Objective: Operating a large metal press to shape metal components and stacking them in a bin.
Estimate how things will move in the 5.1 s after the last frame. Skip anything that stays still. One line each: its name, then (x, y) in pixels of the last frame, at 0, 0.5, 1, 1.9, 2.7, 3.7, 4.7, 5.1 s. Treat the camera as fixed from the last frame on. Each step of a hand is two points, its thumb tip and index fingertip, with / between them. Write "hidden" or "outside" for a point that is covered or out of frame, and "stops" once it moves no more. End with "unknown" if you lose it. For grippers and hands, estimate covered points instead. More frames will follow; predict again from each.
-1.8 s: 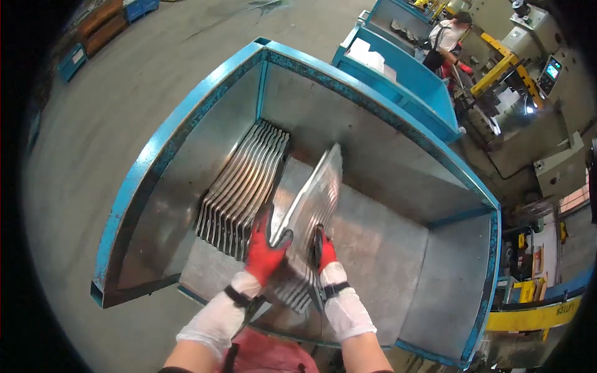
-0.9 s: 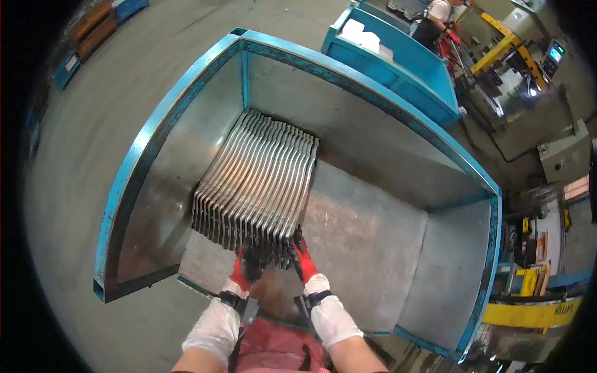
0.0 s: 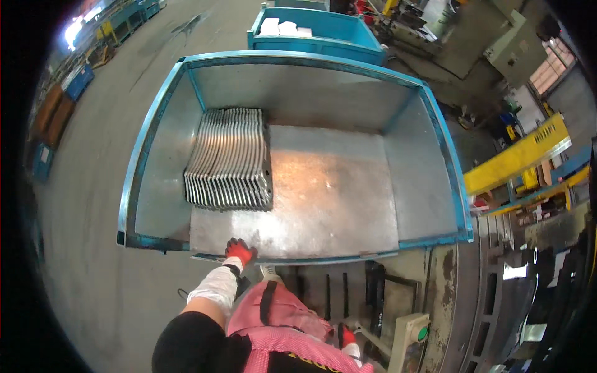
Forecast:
left hand: (255, 250)/(240, 241) (310, 277)/(308, 274) (369, 289)/(370, 287) (367, 345)/(366, 342) outside outside outside outside
right hand: (342, 325)/(345, 323) (354, 360)/(348, 360) (290, 368)/(282, 363) outside outside outside outside outside

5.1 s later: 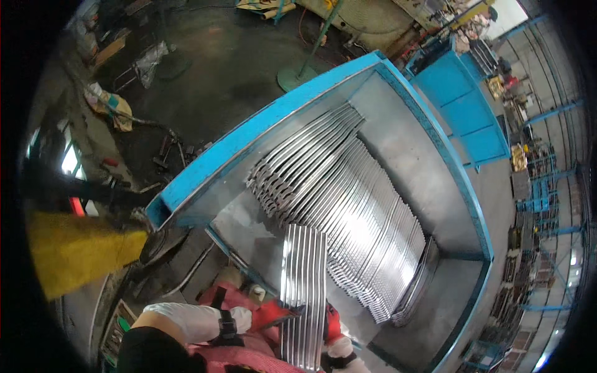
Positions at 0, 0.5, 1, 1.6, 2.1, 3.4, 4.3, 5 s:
stack of stamped metal parts: (304, 295) (299, 314) (177, 356) (111, 354) hidden (65, 301) hidden hidden
left hand: (293, 319)/(298, 309) (298, 342)/(293, 322) outside/(188, 367) (124, 367)/(122, 357) (90, 336)/(94, 325) unknown
right hand: (322, 305)/(317, 302) (329, 318)/(324, 307) (202, 333)/(203, 328) (104, 342)/(105, 330) unknown

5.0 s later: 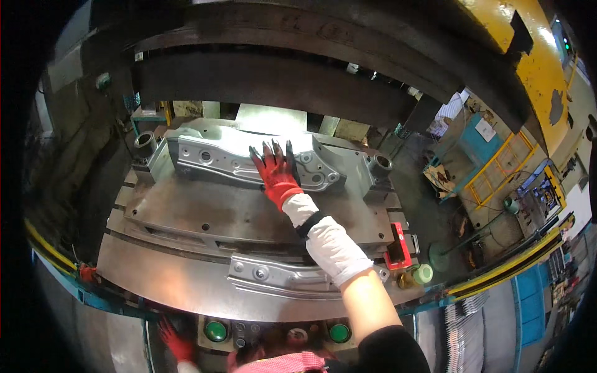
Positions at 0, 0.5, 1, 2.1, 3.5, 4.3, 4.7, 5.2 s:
stamped metal bracket: (257, 163) (259, 164) (259, 164) (259, 164) (259, 164) (165, 255) (172, 275) (170, 274)
stamped metal bracket: hidden hidden hidden hidden hidden hidden (298, 280) (259, 163)
left hand: (188, 332)/(163, 317) (214, 326)/(196, 313) (215, 324)/(196, 312) (221, 328)/(193, 311) (233, 218)/(226, 187) (163, 248)/(166, 238) (169, 272)/(172, 262) (161, 293)/(146, 270)
right hand: (264, 183)/(254, 147) (282, 252)/(290, 212) (354, 327)/(359, 320) (336, 334)/(357, 320) (319, 299)/(317, 259) (313, 299)/(312, 260) (321, 294)/(313, 257) (259, 188)/(256, 151)

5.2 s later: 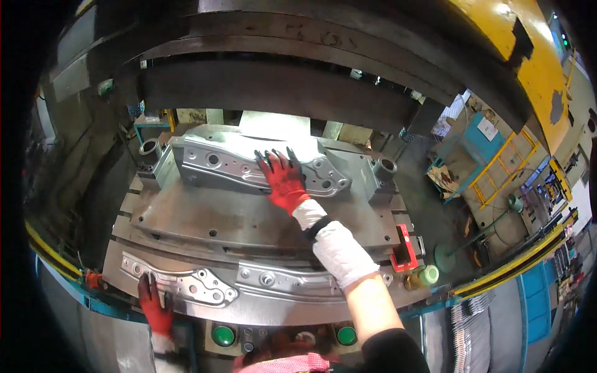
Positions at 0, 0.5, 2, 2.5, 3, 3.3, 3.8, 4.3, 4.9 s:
stamped metal bracket: (264, 170) (290, 193) (290, 193) (290, 193) (290, 193) (264, 174) (169, 276) (181, 284) (180, 283)
stamped metal bracket: hidden hidden hidden hidden hidden hidden hidden (309, 258) (267, 170)
left hand: (168, 299)/(152, 277) (210, 331)/(194, 318) (224, 330)/(205, 315) (206, 325)/(187, 314) (261, 203)/(259, 172) (272, 168)/(279, 157) (162, 264)/(165, 254) (172, 284)/(162, 261) (175, 327)/(152, 310)
right hand: (264, 194)/(260, 157) (281, 236)/(286, 199) (341, 334)/(362, 322) (364, 323)/(379, 316) (328, 304)/(324, 266) (326, 303)/(321, 265) (330, 304)/(323, 264) (322, 282)/(313, 244) (270, 196)/(264, 153)

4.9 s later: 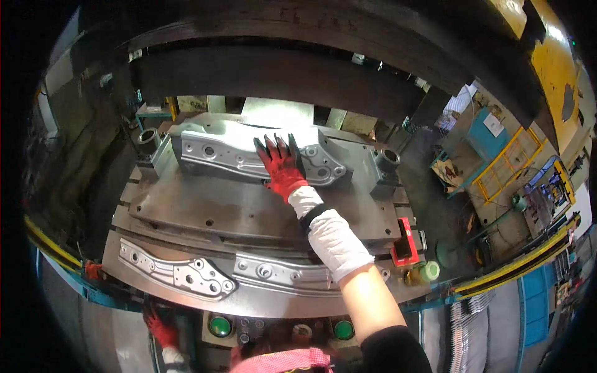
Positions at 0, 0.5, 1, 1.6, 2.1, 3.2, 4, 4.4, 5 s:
stamped metal bracket: (261, 159) (257, 161) (257, 161) (257, 161) (257, 161) (229, 190) (173, 273) stops
stamped metal bracket: hidden hidden hidden hidden hidden hidden (305, 264) (255, 158) (259, 162)
left hand: (171, 319)/(148, 302) (215, 318)/(206, 307) (226, 325)/(197, 307) (221, 324)/(195, 305) (213, 321)/(193, 303) (224, 181)/(232, 167) (169, 266)/(169, 244) (163, 297)/(150, 279) (202, 322)/(185, 312)
right hand: (264, 185)/(257, 141) (375, 294)/(403, 285) (339, 327)/(360, 315) (335, 329)/(359, 316) (342, 323)/(363, 314) (322, 298)/(317, 259) (323, 285)/(317, 248) (261, 185)/(256, 144) (314, 258)/(336, 226)

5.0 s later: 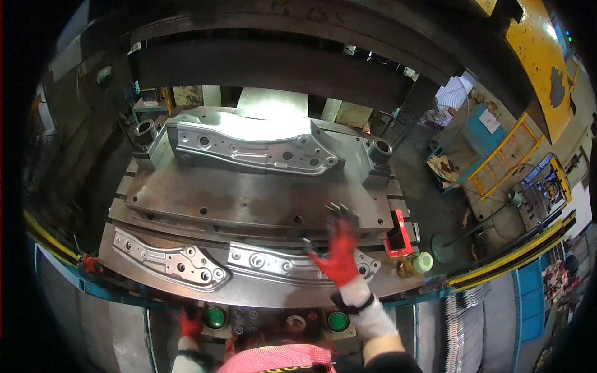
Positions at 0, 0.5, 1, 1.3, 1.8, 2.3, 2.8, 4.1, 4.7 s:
stamped metal bracket: (254, 151) (254, 151) (254, 151) (254, 151) (254, 151) (254, 151) (232, 164) (169, 261) (169, 261)
left hand: (199, 312)/(182, 301) (218, 316)/(196, 298) (220, 316)/(196, 298) (218, 315)/(194, 296) (212, 312)/(195, 297) (215, 209)/(209, 179) (234, 161)/(246, 151) (155, 299)/(137, 280) (216, 315)/(201, 300)
right hand: (311, 248)/(332, 217) (334, 323)/(356, 311) (334, 323)/(359, 312) (333, 323)/(357, 311) (344, 317)/(365, 309) (320, 290)/(320, 250) (317, 289)/(312, 251) (263, 173)/(254, 132) (374, 294)/(402, 287)

